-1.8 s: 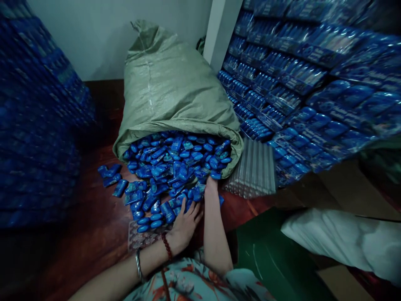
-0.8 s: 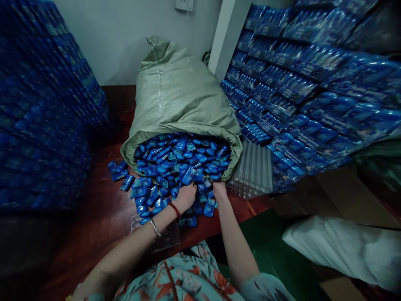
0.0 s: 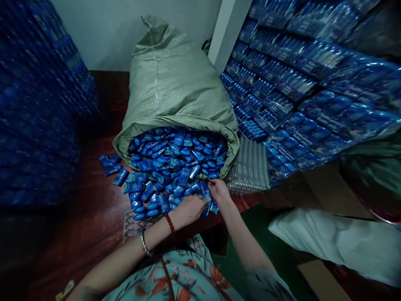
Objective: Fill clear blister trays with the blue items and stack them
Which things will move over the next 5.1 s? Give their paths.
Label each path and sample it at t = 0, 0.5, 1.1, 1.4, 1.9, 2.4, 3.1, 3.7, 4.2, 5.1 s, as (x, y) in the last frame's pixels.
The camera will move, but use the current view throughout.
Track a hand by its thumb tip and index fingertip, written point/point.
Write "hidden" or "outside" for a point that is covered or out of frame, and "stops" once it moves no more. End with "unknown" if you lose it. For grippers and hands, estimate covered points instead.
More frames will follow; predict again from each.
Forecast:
clear blister tray: (141, 224) (141, 224) (141, 224) (141, 224) (121, 249) (132, 249) (155, 233) (163, 227) (162, 230) (159, 224)
blue wrapped item: hidden hidden hidden hidden hidden hidden hidden hidden (175, 197) (206, 245)
left hand: (205, 206)/(205, 207) (209, 213)/(213, 210) (185, 202)/(190, 193) (125, 221)/(121, 203) (106, 248)/(103, 238) (119, 250)/(115, 238) (141, 233)/(139, 219) (149, 225)/(145, 208) (149, 183)/(143, 176) (139, 225)/(141, 221)
right hand: (206, 177)/(209, 179) (220, 190)/(220, 199) (197, 201)/(202, 188) (171, 206)/(181, 189) (144, 198)/(146, 183) (109, 186)/(107, 175) (179, 200)/(176, 191) (154, 198)/(145, 196) (175, 200)/(178, 192) (209, 237)/(204, 234)

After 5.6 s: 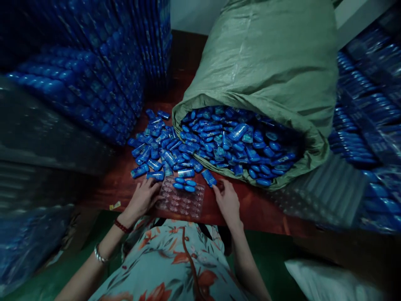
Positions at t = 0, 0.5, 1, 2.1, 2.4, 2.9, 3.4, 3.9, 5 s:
clear blister tray: (181, 197) (172, 194) stops
blue wrapped item: (209, 178) (214, 178) (191, 195) (186, 193) (199, 204) hidden hidden hidden hidden
blue wrapped item: hidden hidden (183, 164) (162, 190) (166, 191) (167, 192) (163, 191) (163, 191) (160, 189)
blue wrapped item: hidden hidden hidden hidden hidden (196, 167) (196, 170) (180, 192) (169, 188)
left hand: (162, 193)/(161, 186) (184, 171)/(192, 169) (182, 170)/(188, 164) (161, 198)/(170, 191) (161, 199)/(170, 192) (161, 200)/(169, 194) (158, 203)/(167, 195) (164, 200)/(168, 200) (149, 181)/(149, 172)
right hand: (216, 186)/(219, 181) (216, 186)/(216, 176) (199, 205)/(190, 194) (192, 194)/(195, 190) (206, 205)/(208, 201) (228, 226)/(228, 226) (199, 175)/(202, 174) (192, 201)/(185, 193) (196, 171)/(193, 164)

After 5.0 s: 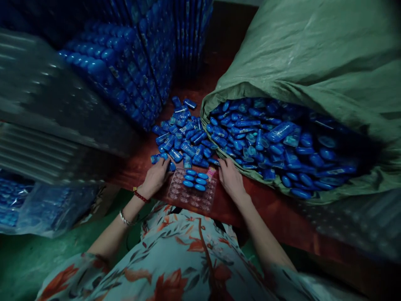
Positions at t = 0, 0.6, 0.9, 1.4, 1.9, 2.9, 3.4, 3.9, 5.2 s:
blue wrapped item: (168, 165) (187, 191) (188, 191) (187, 187) stops
blue wrapped item: (214, 162) (200, 192) (197, 193) (199, 188) stops
blue wrapped item: (158, 158) (158, 158) (158, 158) (158, 158) (158, 163) (190, 199) (189, 194) (185, 193) (185, 189)
blue wrapped item: hidden hidden hidden hidden (183, 157) (213, 200) (197, 196) (193, 193) (197, 192)
left hand: (171, 170)/(171, 161) (179, 196)/(187, 190) (178, 197)/(187, 195) (168, 171)/(165, 172) (161, 168)/(159, 165) (187, 202)/(190, 200) (188, 199)/(192, 196) (184, 196)/(189, 195) (177, 179)/(181, 177)
right hand: (220, 168)/(217, 160) (207, 202)/(200, 195) (200, 200)/(194, 198) (198, 171)/(191, 169) (189, 162)/(186, 155) (220, 206)/(211, 197) (196, 201)/(194, 201) (196, 198)/(191, 195) (211, 186)/(206, 179)

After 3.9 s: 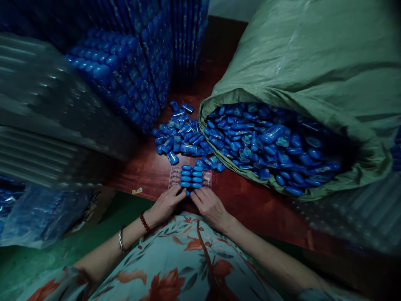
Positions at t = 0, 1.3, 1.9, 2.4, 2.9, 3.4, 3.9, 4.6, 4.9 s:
blue wrapped item: (185, 192) (188, 184) stops
blue wrapped item: hidden (204, 165) (204, 166) (160, 182) (181, 203) (186, 197) (187, 188) stops
blue wrapped item: hidden (211, 162) (219, 176) (217, 204) (197, 205) (195, 200) (197, 194) (194, 197) (194, 197)
blue wrapped item: hidden hidden hidden hidden hidden hidden (173, 157) (172, 147) (160, 171)
blue wrapped item: hidden hidden (217, 163) (217, 163) (217, 163) (217, 163) (217, 163) (216, 155) (220, 177)
left hand: (184, 196)/(189, 195) (178, 179)/(181, 177) (202, 168)/(203, 162) (158, 186)/(155, 178) (175, 212)/(179, 201) (180, 205)/(185, 202) (180, 191)/(184, 186) (175, 150)/(175, 140) (162, 170)/(160, 167)
right hand: (196, 198)/(191, 195) (210, 185)/(205, 179) (222, 181)/(221, 175) (221, 207)/(222, 201) (206, 211)/(198, 203) (197, 206)/(190, 202) (207, 189)/(201, 185) (211, 158)/(212, 145) (220, 178)/(222, 169)

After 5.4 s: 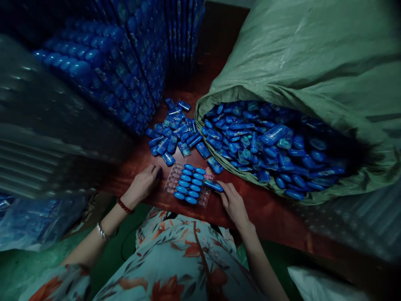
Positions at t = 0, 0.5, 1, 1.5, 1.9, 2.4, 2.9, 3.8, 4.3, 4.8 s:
blue wrapped item: (157, 173) (176, 165) (172, 170) (158, 173) stops
blue wrapped item: (213, 186) (209, 175) (204, 177) (192, 176) stops
blue wrapped item: hidden hidden (169, 159) (168, 159) (147, 170) (146, 181) (160, 182) (159, 177) stops
blue wrapped item: hidden hidden (212, 162) (212, 164) (226, 183) (205, 185) (199, 180) (195, 178) (193, 182) (193, 182)
blue wrapped item: hidden hidden hidden hidden hidden (157, 150) (157, 150) (157, 150) (157, 150) (142, 167)
left hand: (157, 175)/(162, 170) (171, 167)/(179, 162) (170, 175)/(179, 170) (168, 165)/(174, 158) (151, 173)/(154, 165) (145, 186)/(142, 178) (159, 189)/(169, 180) (155, 183)/(164, 175) (148, 162)/(151, 155) (141, 170)/(144, 165)
right hand: (220, 190)/(216, 180) (218, 179)/(209, 171) (206, 177)/(202, 176) (216, 169)/(216, 162) (225, 187)/(227, 179) (213, 191)/(204, 184) (209, 183)/(197, 178) (201, 180)/(193, 177) (194, 161)/(189, 158) (190, 157)/(183, 148)

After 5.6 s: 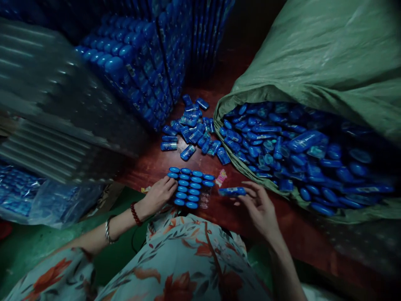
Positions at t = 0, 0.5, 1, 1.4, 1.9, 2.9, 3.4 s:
blue wrapped item: (232, 192) (210, 187) stops
blue wrapped item: (188, 152) (188, 152) (188, 151) (155, 180) (172, 184) stops
blue wrapped item: (223, 156) (223, 156) (221, 151) (237, 185) (212, 196) stops
blue wrapped item: (169, 146) (169, 146) (169, 146) (169, 146) (169, 146) (171, 147) (152, 190)
blue wrapped item: hidden hidden hidden (215, 149) (215, 149) (210, 151) (233, 205)
left hand: (172, 189)/(177, 186) (171, 187)/(175, 180) (187, 156)/(184, 152) (153, 181)/(151, 177) (164, 191)/(175, 182) (176, 149)/(168, 144) (151, 192)/(148, 183)
right hand: (239, 192)/(240, 182) (215, 192)/(206, 187) (222, 156)/(220, 147) (234, 182)/(238, 172) (220, 206)/(212, 197) (217, 153)/(211, 147) (237, 207)/(236, 201)

